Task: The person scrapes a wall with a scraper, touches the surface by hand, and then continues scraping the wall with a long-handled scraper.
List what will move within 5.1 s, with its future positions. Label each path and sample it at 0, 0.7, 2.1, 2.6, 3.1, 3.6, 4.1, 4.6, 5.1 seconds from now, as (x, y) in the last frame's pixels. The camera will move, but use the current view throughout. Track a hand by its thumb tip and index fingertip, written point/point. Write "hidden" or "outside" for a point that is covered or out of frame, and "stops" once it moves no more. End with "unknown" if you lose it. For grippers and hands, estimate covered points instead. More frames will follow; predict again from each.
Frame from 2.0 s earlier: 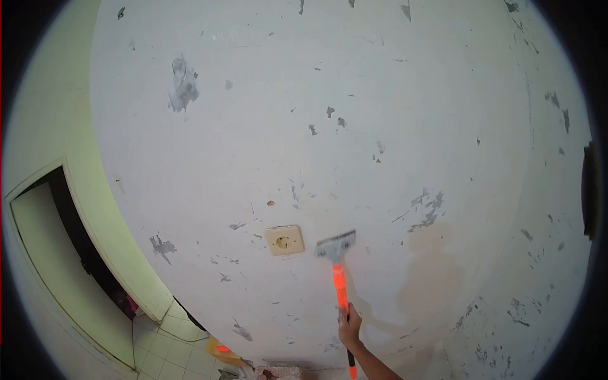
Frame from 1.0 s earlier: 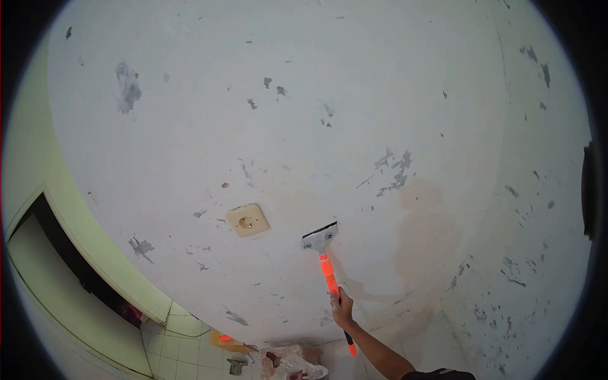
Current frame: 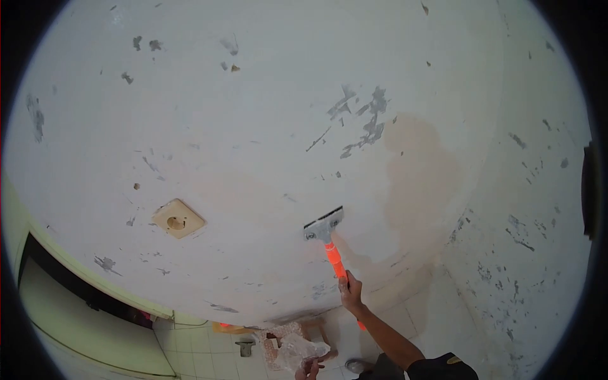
orange and black long-handled scraper: (340, 272) (358, 268) (394, 273) (395, 254) (393, 270) (394, 261) (385, 271) (381, 272) (385, 263)
left hand: (317, 363)/(319, 359) (339, 348)/(340, 344) (385, 295)/(384, 291) (338, 263)/(323, 256) (346, 257)/(334, 251) (347, 258)/(335, 255) (344, 257)/(334, 254) stops
right hand: (339, 275)/(337, 278) (358, 272)/(355, 275) (396, 278)/(391, 279) (397, 261)/(390, 263) (396, 274)/(390, 277) (396, 265)/(387, 265) (387, 276)/(381, 276) (383, 277)/(377, 274) (387, 268)/(378, 265)

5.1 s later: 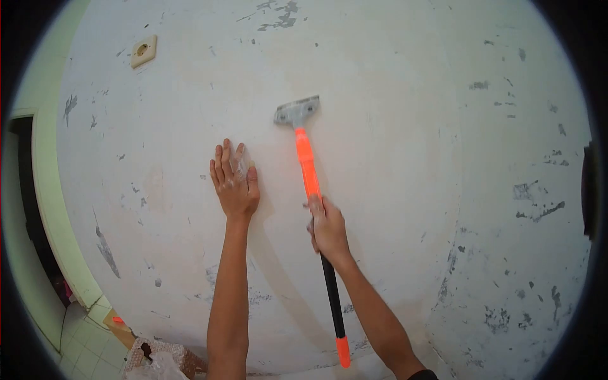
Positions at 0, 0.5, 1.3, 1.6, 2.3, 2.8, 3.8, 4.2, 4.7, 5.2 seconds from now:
orange and black long-handled scraper: (314, 196) (350, 240) (333, 202) (319, 153) (363, 235) (386, 164) (382, 170) (379, 163) (380, 164) (384, 169)
right hand: (315, 197)/(307, 212) (351, 242)/(340, 253) (335, 199)/(326, 214) (318, 146)/(310, 166) (366, 233)/(353, 244) (392, 160)/(376, 176) (388, 169)/(372, 188) (385, 161)/(369, 179) (386, 163)/(369, 180) (390, 163)/(373, 181)

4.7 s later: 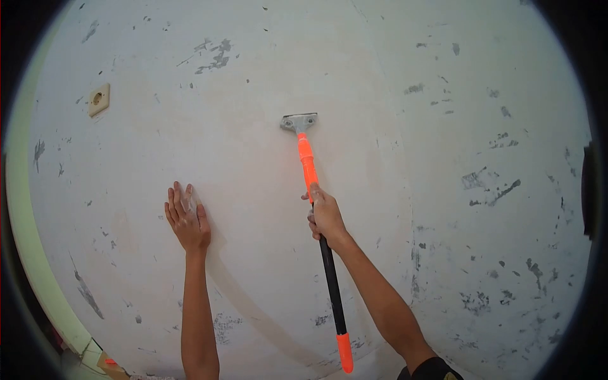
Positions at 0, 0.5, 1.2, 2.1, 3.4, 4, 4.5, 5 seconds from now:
orange and black long-handled scraper: (312, 186) (316, 190) (313, 157) (308, 125) (308, 183) (349, 197) (352, 195) (352, 210)
right hand: (316, 185)/(305, 202) (320, 184)/(308, 202) (316, 154)/(307, 173) (312, 120)/(302, 142) (312, 180)/(302, 198) (354, 198)/(345, 215) (358, 193)/(349, 211) (356, 210)/(349, 224)

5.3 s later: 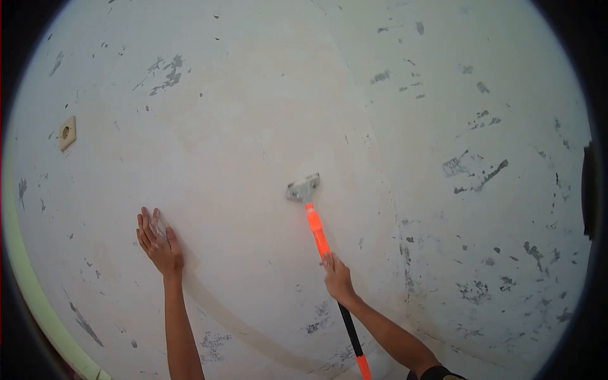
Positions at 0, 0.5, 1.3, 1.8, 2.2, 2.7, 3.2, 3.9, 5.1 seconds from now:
orange and black long-handled scraper: (325, 253) (322, 229) (321, 234) (319, 225) (317, 212) (316, 212) (315, 200) (313, 188) (302, 144)
right hand: (328, 252)/(324, 261) (325, 229)/(321, 242) (323, 233)/(318, 245) (322, 226)/(318, 239) (321, 215)/(317, 230) (319, 210)/(314, 225) (318, 201)/(314, 219) (315, 188)/(310, 207) (304, 142)/(301, 166)

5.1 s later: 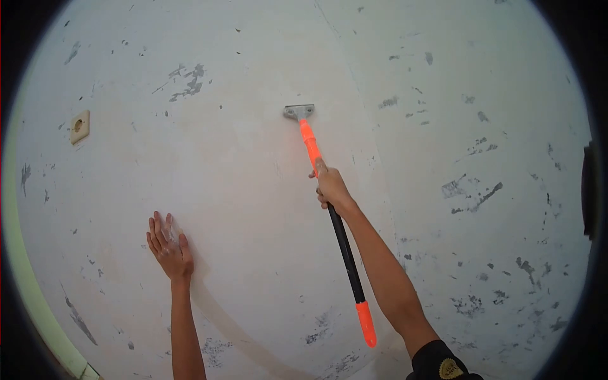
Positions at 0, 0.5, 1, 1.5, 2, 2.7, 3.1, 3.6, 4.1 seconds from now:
orange and black long-handled scraper: (316, 163) (325, 243) (319, 217) (313, 207) (312, 212) (308, 173) (338, 261) (368, 284) (374, 266)
right hand: (319, 162)/(314, 183) (326, 240)/(323, 255) (322, 218)/(317, 235) (318, 208)/(312, 226) (315, 206)/(312, 224) (312, 172)/(307, 192) (341, 260)/(336, 271) (371, 283)/(368, 291) (377, 268)/(374, 276)

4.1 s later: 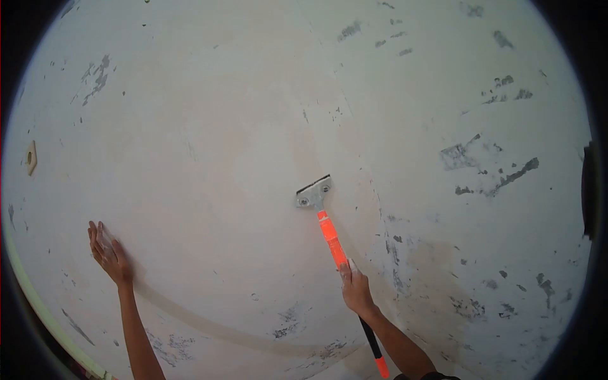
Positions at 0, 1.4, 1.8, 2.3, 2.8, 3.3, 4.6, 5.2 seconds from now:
orange and black long-handled scraper: (341, 261) (332, 233) (332, 244) (328, 221) (330, 221) (315, 204) (298, 193) (291, 197)
right hand: (344, 266)/(343, 273) (334, 240)/(334, 248) (333, 241)/(332, 247) (329, 221)/(328, 232) (331, 221)/(328, 233) (316, 208)/(316, 223) (300, 197)/(302, 211) (289, 196)/(295, 209)

